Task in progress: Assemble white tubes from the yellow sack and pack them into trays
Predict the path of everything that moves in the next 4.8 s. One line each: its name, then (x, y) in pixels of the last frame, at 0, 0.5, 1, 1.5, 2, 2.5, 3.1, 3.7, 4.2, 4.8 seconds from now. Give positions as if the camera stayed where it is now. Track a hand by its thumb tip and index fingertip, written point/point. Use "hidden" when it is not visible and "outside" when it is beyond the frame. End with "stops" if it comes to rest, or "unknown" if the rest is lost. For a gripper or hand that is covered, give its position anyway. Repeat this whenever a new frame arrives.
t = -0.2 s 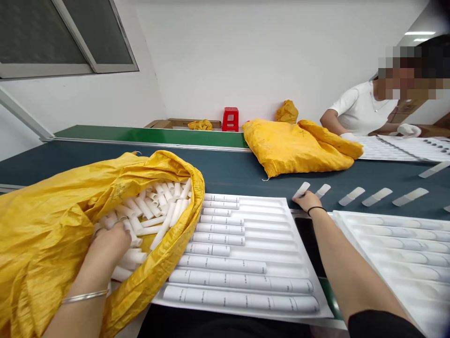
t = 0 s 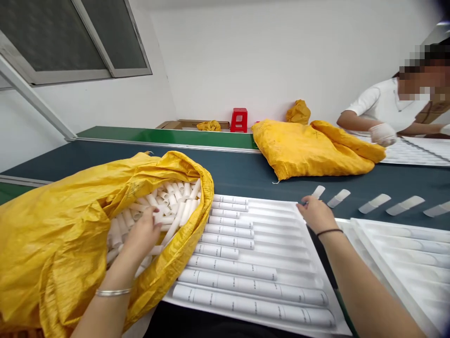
white printed tube: (244, 224) (248, 219) (244, 234) (246, 236) (248, 236) (240, 243) (313, 196) (349, 200) stops
plain white inner tube: (163, 220) (198, 222) (218, 239) (220, 241) (222, 242) (225, 247) hidden hidden hidden hidden
white printed tube: hidden hidden hidden hidden hidden hidden (244, 233) (248, 226) (246, 230) (253, 238)
plain white inner tube: hidden hidden hidden hidden hidden hidden hidden (208, 222) (224, 236) (232, 241)
left hand: (162, 220)/(160, 211) (204, 228)/(192, 206) (228, 241)/(227, 233) (231, 245)/(232, 233) (233, 246)/(236, 239) (238, 257)/(237, 226) (174, 228)/(172, 230) (211, 229)/(214, 219) (229, 246)/(234, 226) (231, 249)/(238, 236)
right hand: (298, 203)/(300, 207) (252, 225)/(250, 221) (255, 238)/(245, 227) (255, 239)/(246, 227) (256, 240)/(248, 228) (248, 242)/(241, 242) (305, 194)/(313, 201) (250, 231)/(248, 229) (256, 238)/(245, 227) (256, 236)/(249, 236)

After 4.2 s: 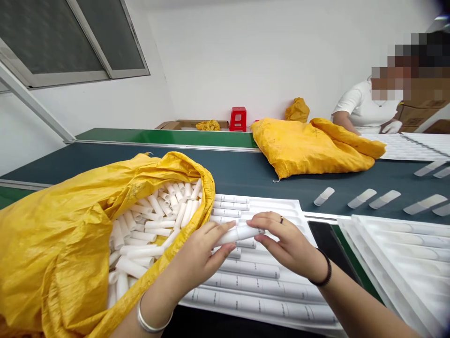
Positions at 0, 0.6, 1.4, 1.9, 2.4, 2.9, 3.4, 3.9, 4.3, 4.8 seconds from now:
white printed tube: (249, 230) (256, 237) (261, 236) (258, 252) (319, 194) (326, 198) stops
plain white inner tube: (226, 236) (235, 241) (231, 243) hidden hidden hidden hidden hidden hidden hidden
white printed tube: hidden hidden hidden hidden (246, 244) (250, 233) (241, 237) (238, 242) (236, 244) (312, 196)
plain white inner tube: hidden hidden hidden hidden hidden (193, 234) (220, 240) (226, 243) hidden hidden
left hand: (232, 246)/(236, 226) (234, 249)/(240, 235) (235, 250)/(240, 240) (244, 268)/(245, 228) (154, 246)/(158, 241) (198, 238)/(199, 228) (225, 251)/(226, 228) (227, 250)/(233, 231) (229, 255)/(230, 225) (168, 240)/(169, 244)
right hand: (259, 237)/(247, 227) (259, 236)/(251, 236) (257, 241)/(249, 235) (249, 258)/(247, 248) (309, 200)/(314, 207) (251, 240)/(247, 235) (252, 243)/(240, 231) (251, 245)/(243, 231) (252, 237)/(246, 231) (307, 203)/(312, 209)

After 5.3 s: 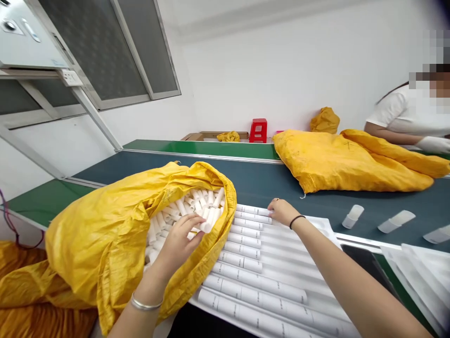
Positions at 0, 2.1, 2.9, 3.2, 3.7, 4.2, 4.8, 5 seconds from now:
white printed tube: (266, 212) (354, 212) (401, 217) stops
white printed tube: hidden hidden (314, 239) (314, 239) (303, 236) (305, 232) (356, 203) (354, 208)
left hand: (200, 231)/(203, 223) (184, 234)/(191, 232) (253, 250)/(245, 241) (251, 252)/(245, 248) (260, 267)/(263, 251) (261, 268)/(273, 246) (202, 226)/(202, 220) (196, 235)/(198, 228)
right hand: (267, 211)/(268, 209) (347, 220)/(355, 224) (296, 270)/(287, 254) (298, 258)/(287, 242) (289, 263)/(276, 247) (284, 259)/(273, 256) (334, 208)/(336, 209) (345, 218)/(355, 221)

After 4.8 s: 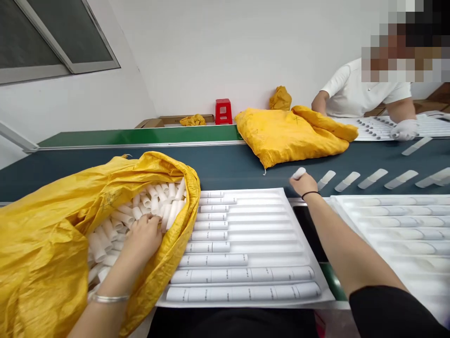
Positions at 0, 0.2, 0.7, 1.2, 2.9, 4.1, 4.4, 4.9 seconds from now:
white printed tube: (299, 174) (298, 178) (309, 188) stops
white printed tube: hidden (230, 201) (230, 202) (217, 225) hidden (315, 182) stops
plain white inner tube: hidden hidden (154, 224) (196, 231) hidden hidden hidden hidden
plain white inner tube: hidden hidden hidden hidden hidden (170, 227) (183, 242) (193, 241)
left hand: (163, 227)/(164, 220) (158, 237)/(161, 229) (159, 225)/(162, 217) (194, 240)/(202, 222) (146, 226)/(158, 213) (163, 234)/(167, 226) (184, 249)/(190, 235) (196, 249)/(200, 232)
right hand: (286, 180)/(287, 181) (294, 186)/(302, 187) (236, 204)/(231, 198) (222, 230)/(211, 220) unknown

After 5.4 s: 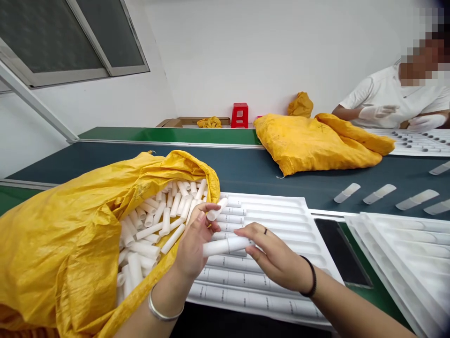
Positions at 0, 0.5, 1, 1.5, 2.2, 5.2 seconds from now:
white printed tube: (240, 243) (276, 212) (328, 188) outside stops
plain white inner tube: (216, 248) (255, 209) hidden hidden hidden hidden
plain white inner tube: (217, 209) (213, 209) (176, 228) (212, 235) (223, 247) hidden
white printed tube: hidden hidden hidden (253, 246) (247, 240) (443, 217)
left hand: (201, 212)/(214, 209) (218, 222)/(210, 208) (180, 229)/(175, 222) (205, 230)/(200, 225) (232, 255)/(235, 238) (237, 245)/(242, 226)
right hand: (249, 249)/(235, 234) (273, 213)/(271, 210) (298, 202)/(307, 215) (262, 253)/(256, 246) (261, 243)/(250, 231) unknown

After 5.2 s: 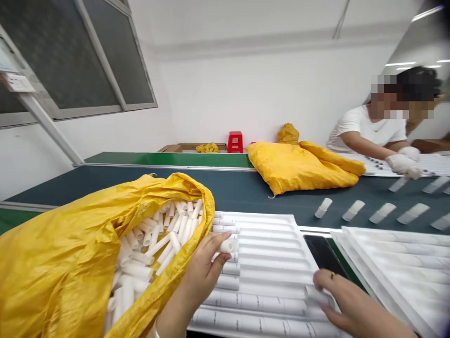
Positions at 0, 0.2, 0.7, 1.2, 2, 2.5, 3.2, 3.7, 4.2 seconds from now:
white printed tube: hidden (303, 256) (280, 246) (272, 247) (309, 207) stops
plain white inner tube: (226, 245) (256, 251) (251, 248) hidden hidden hidden hidden hidden hidden
white printed tube: hidden hidden hidden hidden (295, 309) (294, 278) (264, 264) (252, 273) hidden
plain white inner tube: hidden hidden hidden hidden hidden (205, 245) (234, 268) (236, 276) hidden
left hand: (228, 254)/(232, 237) (255, 259)/(260, 242) (255, 258)/(257, 237) (256, 261)/(259, 241) (159, 246)/(165, 244) (205, 247)/(204, 234) (238, 281)/(242, 259) (249, 288)/(248, 246) (175, 248)/(185, 245)

